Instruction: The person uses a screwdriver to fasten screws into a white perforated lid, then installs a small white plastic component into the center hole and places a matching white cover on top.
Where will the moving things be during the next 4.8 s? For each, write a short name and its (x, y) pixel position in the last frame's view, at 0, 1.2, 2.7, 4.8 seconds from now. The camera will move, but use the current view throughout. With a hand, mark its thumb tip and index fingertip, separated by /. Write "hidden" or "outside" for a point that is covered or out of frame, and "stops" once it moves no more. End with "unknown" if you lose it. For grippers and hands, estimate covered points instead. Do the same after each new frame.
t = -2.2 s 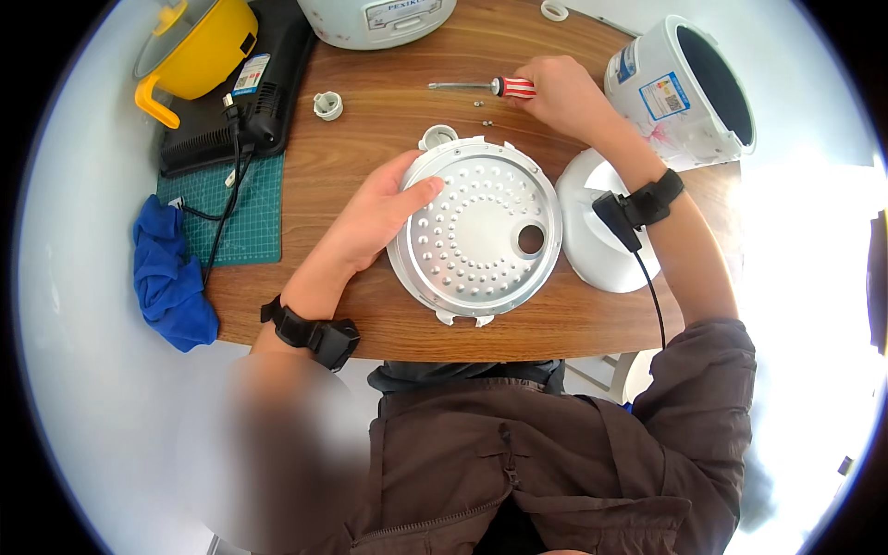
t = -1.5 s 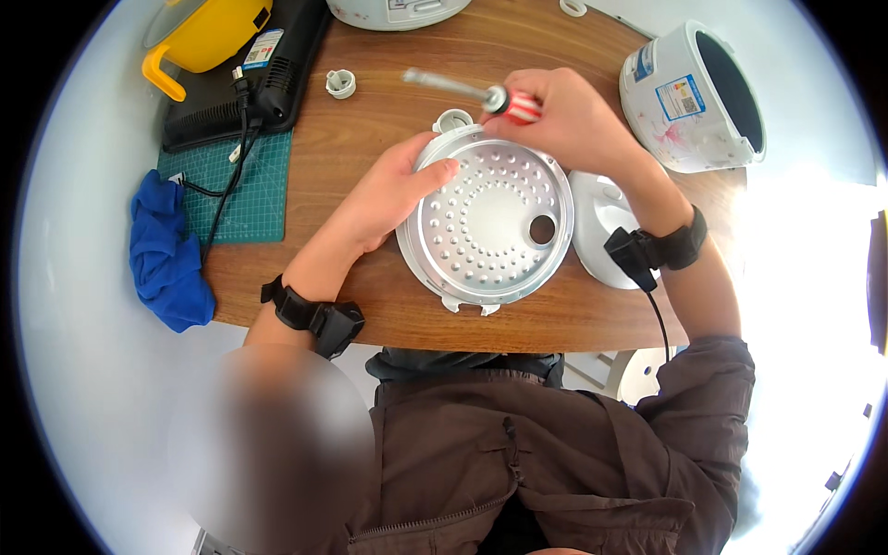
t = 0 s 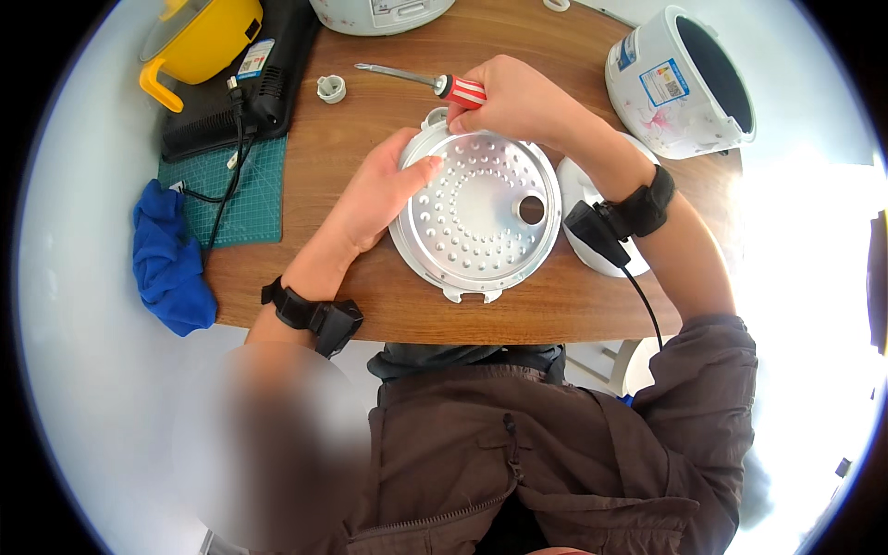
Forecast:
round perforated lid: (476, 207) (476, 209) (477, 209) (494, 114)
stars-and-stripes screwdriver: (455, 89) (471, 81) (547, 110) (646, 101)
small metal screw: hidden hidden (459, 126) (491, 29)
left hand: (440, 158)/(444, 149) (445, 159)/(449, 150) (448, 157)/(455, 145) (467, 73)/(475, 38)
right hand: (459, 129)/(462, 121) (469, 127)/(469, 121) (567, 128)/(590, 89) (689, 170)/(722, 132)

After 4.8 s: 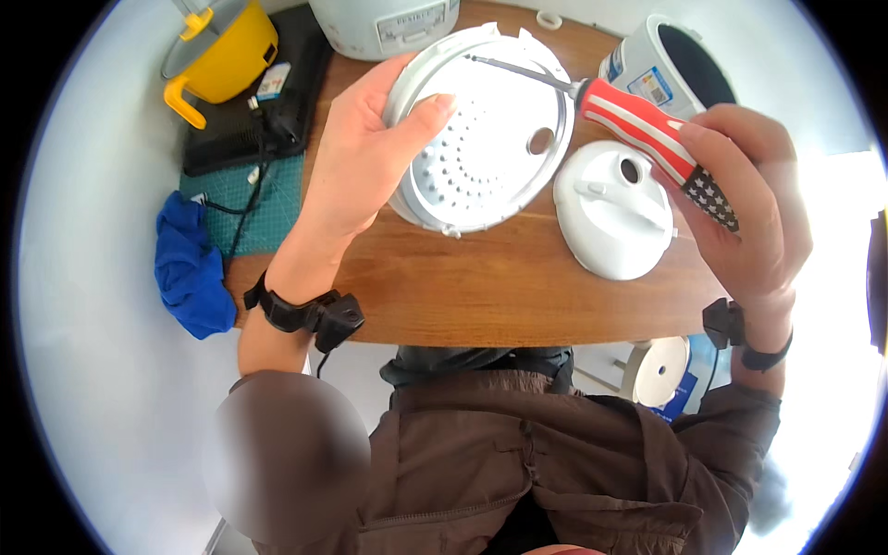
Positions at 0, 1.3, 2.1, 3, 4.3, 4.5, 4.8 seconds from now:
round perforated lid: (480, 130) outside outside outside outside outside outside
stars-and-stripes screwdriver: (608, 105) (604, 79) (610, 62) (600, 75) (595, 86) (599, 88) (602, 96)
small metal screw: (469, 57) outside outside outside outside outside outside
left hand: (453, 96)/(461, 65) (470, 22)/outside (480, 16)/outside (467, 26)/outside (479, 34)/outside (482, 33)/outside (483, 24)/outside
right hand: (659, 165)/(674, 121) (642, 99)/(619, 90) (647, 91)/(655, 70) (639, 111)/(627, 92) (611, 105)/(603, 85) (594, 112)/(609, 82) (631, 108)/(588, 103)

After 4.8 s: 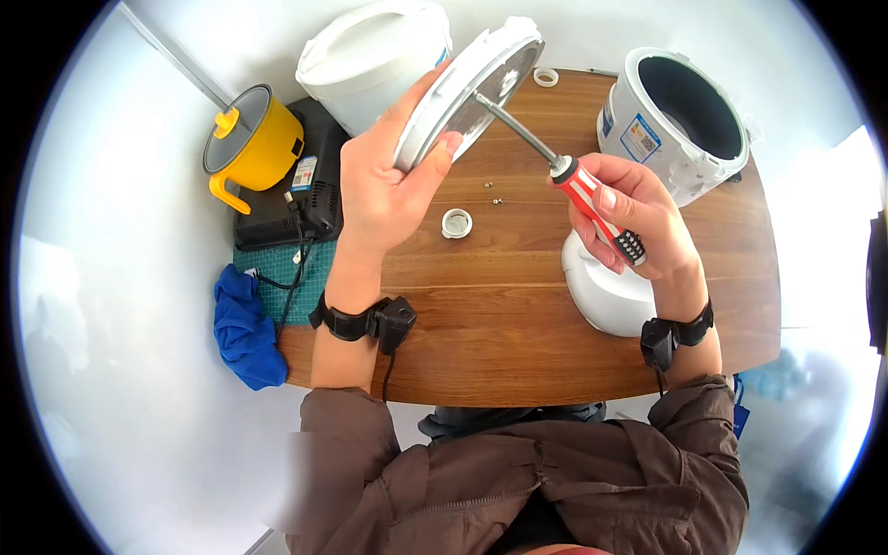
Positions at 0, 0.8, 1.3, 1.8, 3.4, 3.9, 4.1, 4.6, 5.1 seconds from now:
round perforated lid: (469, 97) (430, 165) (467, 188) (535, 251) (532, 296) stops
stars-and-stripes screwdriver: (572, 178) (624, 240) (651, 222) (634, 199) (625, 201) (596, 218) (588, 225) (585, 227) (583, 233)
small metal screw: (475, 94) hidden hidden hidden hidden hidden (512, 162) (524, 178) (530, 179)
left hand: (453, 131)/(440, 67) (369, 119)/(372, 90) (416, 135)/(423, 108) (505, 199)/(514, 173) (501, 206)/(505, 200) (523, 189)/(526, 189) (501, 160)/(511, 158) (510, 173)/(524, 168) (522, 181)/(530, 172)
right hand: (597, 187)/(563, 185) (625, 265)/(628, 242) (654, 238)/(652, 222) (614, 215)/(617, 211) (606, 208)/(597, 199) (583, 235)/(586, 204) (578, 242)/(578, 206) (576, 245)/(576, 206) (573, 255)/(576, 219)

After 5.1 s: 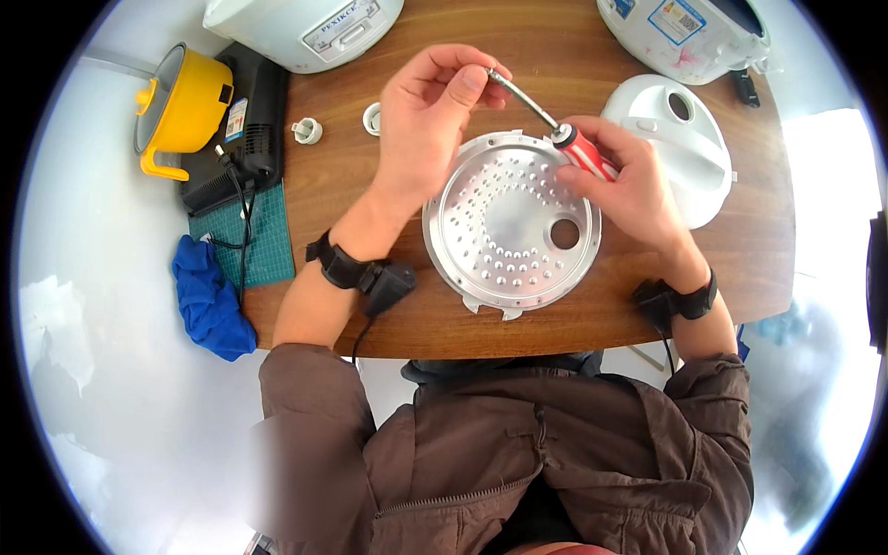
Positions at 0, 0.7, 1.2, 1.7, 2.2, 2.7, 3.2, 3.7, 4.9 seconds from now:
stars-and-stripes screwdriver: (573, 143) (514, 115) (385, 203) (392, 201) (385, 215) (391, 213) (384, 229) (402, 201) (386, 218)
small metal screw: (490, 72) (465, 133) (458, 173) (459, 176) (461, 175) (456, 177) (454, 175) (442, 189) (435, 195)
left hand: (478, 76)/(490, 64) (442, 160)/(450, 124) (433, 190)/(440, 174) (434, 191)/(440, 179) (433, 192)/(442, 181) (432, 190)/(443, 176) (429, 181)/(439, 172) stops
right hand: (560, 171)/(563, 126) (549, 77)/(589, 5) (386, 183)/(364, 133) (398, 184)/(373, 135) (375, 212)/(390, 148) (389, 215)/(389, 155) (390, 219)/(370, 156) (389, 185)/(385, 123) (379, 214)/(390, 144)

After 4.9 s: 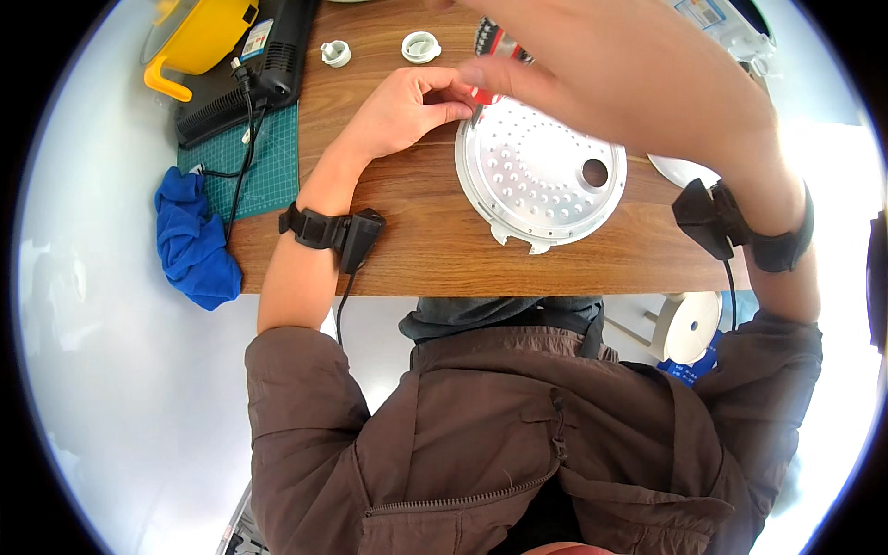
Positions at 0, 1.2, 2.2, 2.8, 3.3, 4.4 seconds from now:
round perforated lid: (541, 164) (523, 185) (524, 177) stops
stars-and-stripes screwdriver: (488, 83) (488, 76) (504, 70) (488, 63) (663, 22) (636, 54)
small metal screw: hidden hidden hidden hidden (504, 49) (532, 18)
left hand: (470, 110)/(476, 103) (467, 114)/(478, 102) (532, 273)/(584, 239) (532, 270)/(586, 232) (493, 49)/(491, 37) (520, 12)/(526, 11)
right hand: (492, 71)/(507, 21) (500, 64)/(512, 28) (516, 37)/(555, 16) (454, 22)/outside (735, 42)/(716, 31) (718, 79)/(699, 63)

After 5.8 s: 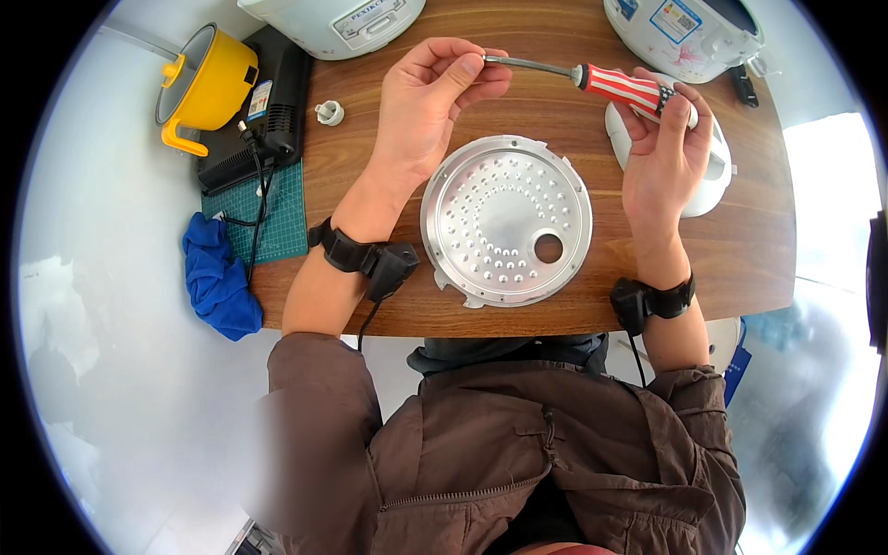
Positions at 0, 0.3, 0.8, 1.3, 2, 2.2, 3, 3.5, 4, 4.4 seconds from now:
stars-and-stripes screwdriver: (598, 80) (586, 70) (573, 115) (500, 265) (518, 296) (516, 298) (521, 297) (563, 263) (565, 287) (556, 278)
small metal screw: (484, 58) (470, 46) (462, 156) (496, 286) hidden hidden hidden hidden hidden hidden
left hand: (473, 57)/(481, 51) (468, 51)/(470, 43) (454, 168)/(459, 141) (489, 293)/(495, 273) (506, 301)/(512, 288) (504, 299)/(511, 287) (519, 312)/(537, 286) (547, 270)/(555, 255) stops
right hand: (683, 99)/(674, 86) (657, 96)/(655, 78) (650, 105)/(653, 44) (506, 268)/(477, 172) (528, 316)/(504, 250) (523, 323)/(502, 258) (513, 330)/(476, 324) (601, 304)/(565, 246) (598, 347)/(570, 310) (584, 337)/(575, 278)

